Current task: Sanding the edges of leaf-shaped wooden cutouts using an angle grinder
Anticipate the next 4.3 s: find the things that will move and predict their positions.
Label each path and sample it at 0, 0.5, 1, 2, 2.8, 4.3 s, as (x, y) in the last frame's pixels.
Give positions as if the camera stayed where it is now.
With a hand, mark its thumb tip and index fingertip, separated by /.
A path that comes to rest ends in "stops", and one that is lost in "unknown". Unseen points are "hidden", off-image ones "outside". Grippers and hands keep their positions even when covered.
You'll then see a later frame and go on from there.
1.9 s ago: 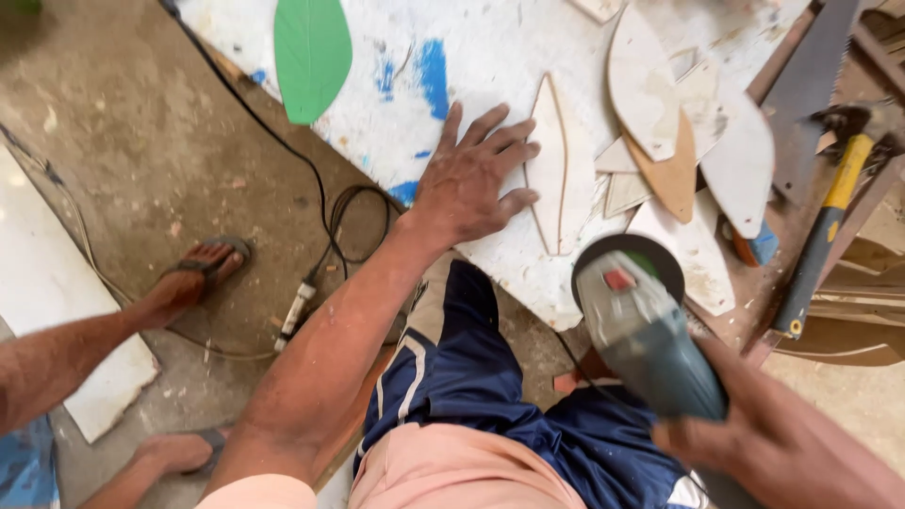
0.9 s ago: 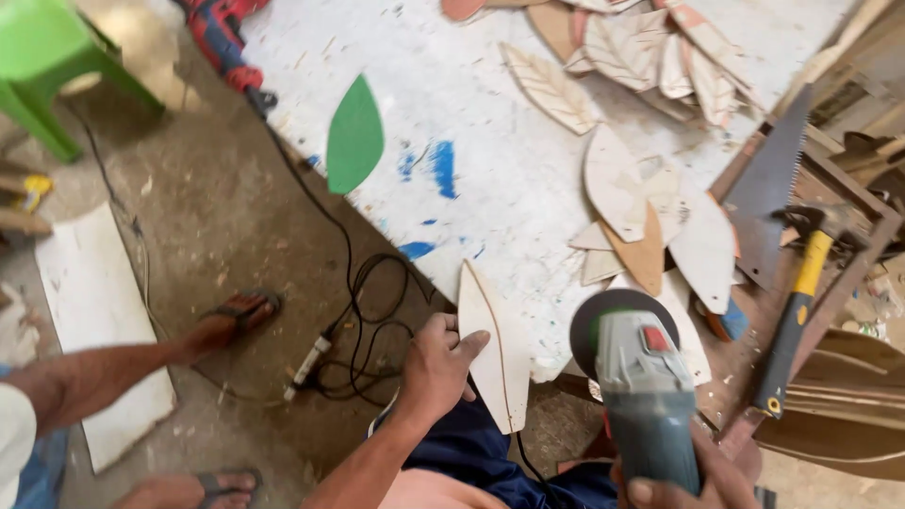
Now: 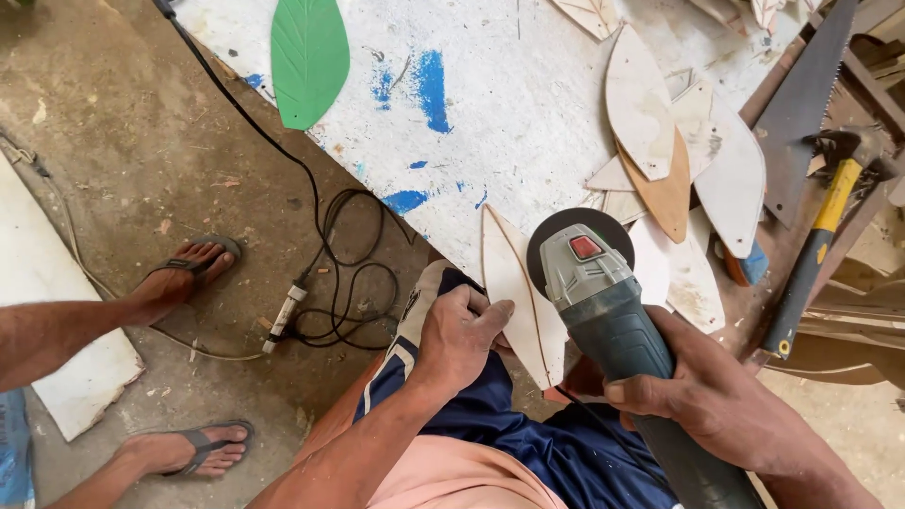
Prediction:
angle grinder: (614, 325) (607, 321) (585, 290) (623, 370) (605, 324) (637, 386)
right hand: (611, 389)/(600, 336) (605, 378)/(593, 335) (564, 336)/(576, 318) (602, 417)/(616, 344) (582, 364)/(592, 348) (625, 441)/(620, 382)

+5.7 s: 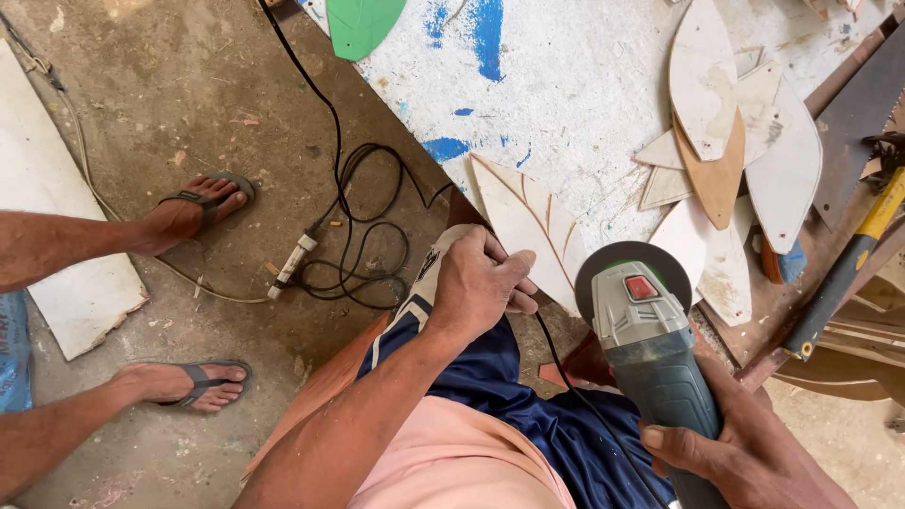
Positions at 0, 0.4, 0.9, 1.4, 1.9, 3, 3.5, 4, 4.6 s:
angle grinder: (656, 375) (652, 346) (742, 363) (698, 299) (664, 293) (681, 231) (676, 333) (652, 322) (657, 275)
white wooden leaf cutout with carved veins: (530, 233) (532, 233) (560, 232) (551, 237) (550, 242) (550, 250) (573, 228) (569, 230) (563, 246)
left hand: (531, 253)/(504, 267) (530, 255)/(503, 267) (541, 236)/(520, 231) (529, 285)/(505, 278) (524, 287)/(505, 294) (520, 280)/(515, 274) (533, 278)/(519, 303) (532, 281)/(511, 303) (527, 283)/(516, 304)
right hand: (659, 443)/(655, 343) (584, 399)/(586, 288) (707, 402)/(713, 362) (675, 345)/(674, 306) (642, 338)/(650, 324) (658, 278)/(660, 233) (655, 384)/(650, 334) (635, 365)/(634, 346) (638, 320)/(645, 289)

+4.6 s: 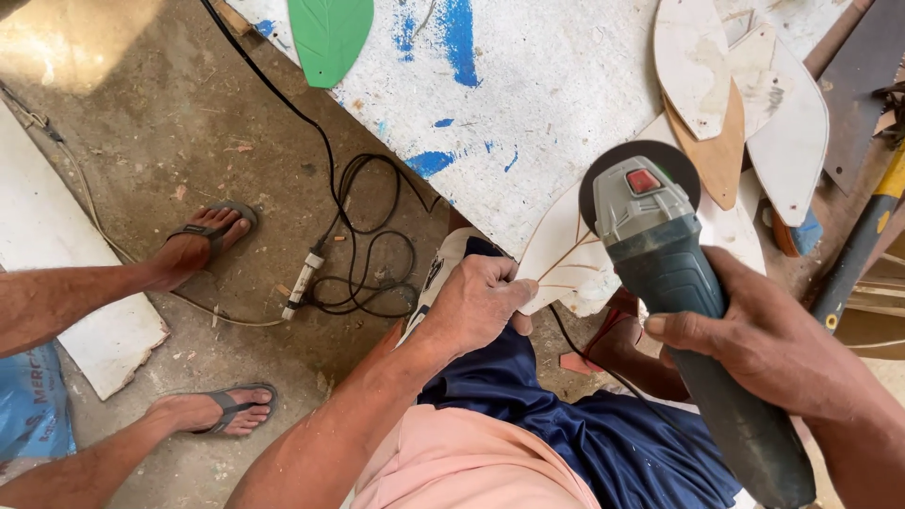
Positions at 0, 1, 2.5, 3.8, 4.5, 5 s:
angle grinder: (665, 271) (670, 331) (679, 294) (641, 289) (726, 369) (660, 322)
white wooden leaf cutout with carved veins: (566, 247) (584, 215) (585, 219) (580, 233) (596, 216) (589, 197)
left hand: (532, 288)/(523, 311) (552, 284)/(523, 325) (547, 276)/(512, 317) (539, 278)/(513, 311) (633, 173)/(630, 134) (607, 183)/(638, 107)
right hand: (648, 321)/(655, 285) (655, 383)/(645, 344) (663, 355)/(661, 291) (619, 340)/(631, 294) (707, 430)/(695, 376) (672, 485)/(650, 378)

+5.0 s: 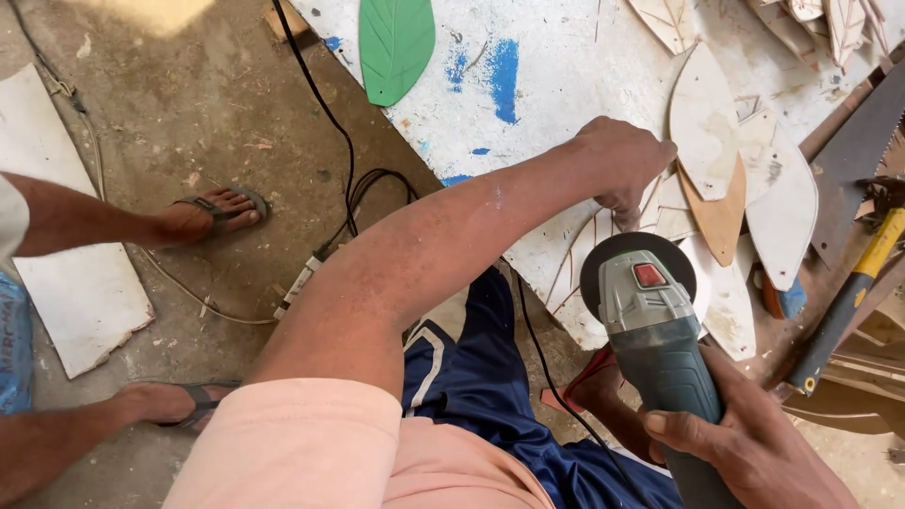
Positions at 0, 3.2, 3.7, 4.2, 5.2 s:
angle grinder: (660, 361) hidden hidden hidden (718, 135)
white wooden leaf cutout with carved veins: (601, 238) outside stops
white wooden leaf cutout: (703, 120) (724, 84) (737, 164) (595, 193) (612, 178)
left hand: (620, 227)/(654, 164) (711, 125)/(701, 83) (702, 181)/(701, 156) (579, 198)/(549, 175) (591, 215)/(597, 144)

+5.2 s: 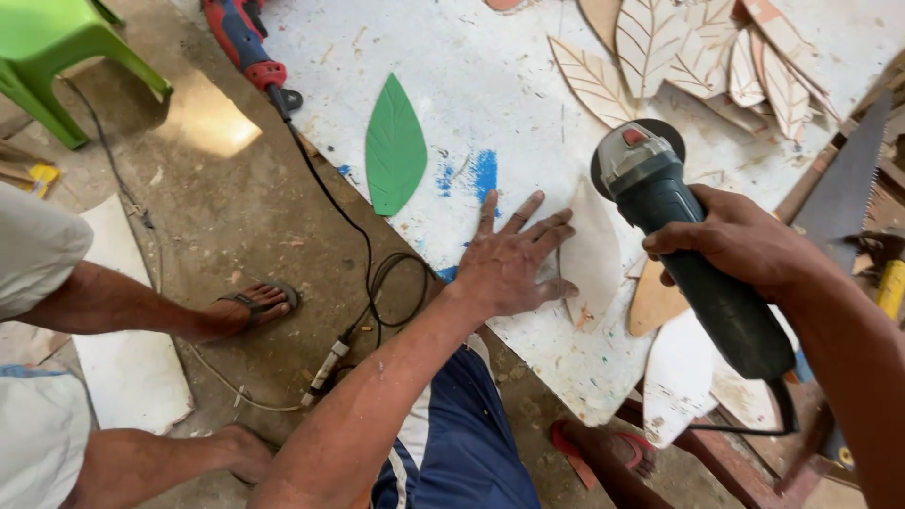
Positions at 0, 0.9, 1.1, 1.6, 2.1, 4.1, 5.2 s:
angle grinder: (667, 215) (668, 223) (668, 230) (672, 256) (669, 292) (810, 472) (702, 390)
white wooden leaf cutout: (590, 254) (595, 257) (594, 258) (591, 260) (590, 257) (639, 261) (573, 367)
left hand: (575, 289)/(573, 226) (584, 290)/(574, 232) (580, 288)/(573, 234) (572, 289)/(571, 232) (563, 273)/(569, 236) (629, 285)/(589, 235) (555, 386)/(524, 413)
right hand: (652, 243)/(657, 228) (645, 252)/(647, 220) (648, 264)/(648, 229) (653, 284)/(656, 267) (651, 325)/(656, 315) (678, 460)/(696, 393) (686, 431)/(687, 397)

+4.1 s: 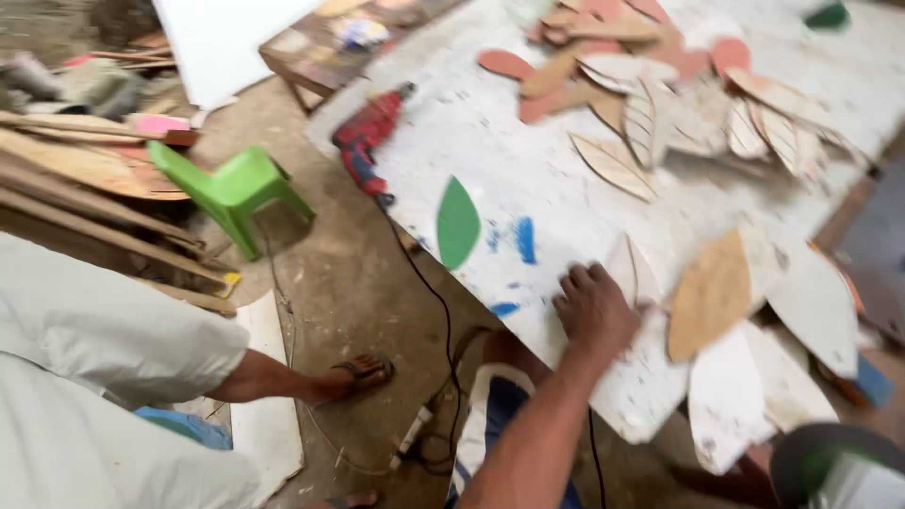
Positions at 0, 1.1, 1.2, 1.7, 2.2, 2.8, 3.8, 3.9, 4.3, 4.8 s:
angle grinder: (855, 484) (675, 377) (671, 373) (672, 394) (662, 377) (666, 388) (660, 418) (661, 417) (656, 406) (658, 379)
white wooden leaf cutout: (636, 290) (582, 383) (587, 380) (582, 383) (580, 383) (583, 383) (586, 380) (586, 380) (583, 386) (588, 377)
left hand: (632, 312)/(589, 273) (569, 401)/(542, 427) (572, 405)/(541, 429) (568, 403)/(537, 426) (566, 399)/(527, 411) (570, 402)/(535, 423) (574, 402)/(539, 429) (575, 403)/(539, 428) (575, 402)/(535, 421) (564, 398)/(539, 430)
right hand: (709, 479)/(723, 414) (661, 410)/(670, 388) (659, 415)/(667, 392) (660, 432)/(667, 408) (652, 419)/(662, 399) (657, 433)/(664, 406) (650, 459)/(654, 429) (648, 459)/(653, 431) (641, 444)/(651, 421) (641, 421)/(652, 392)

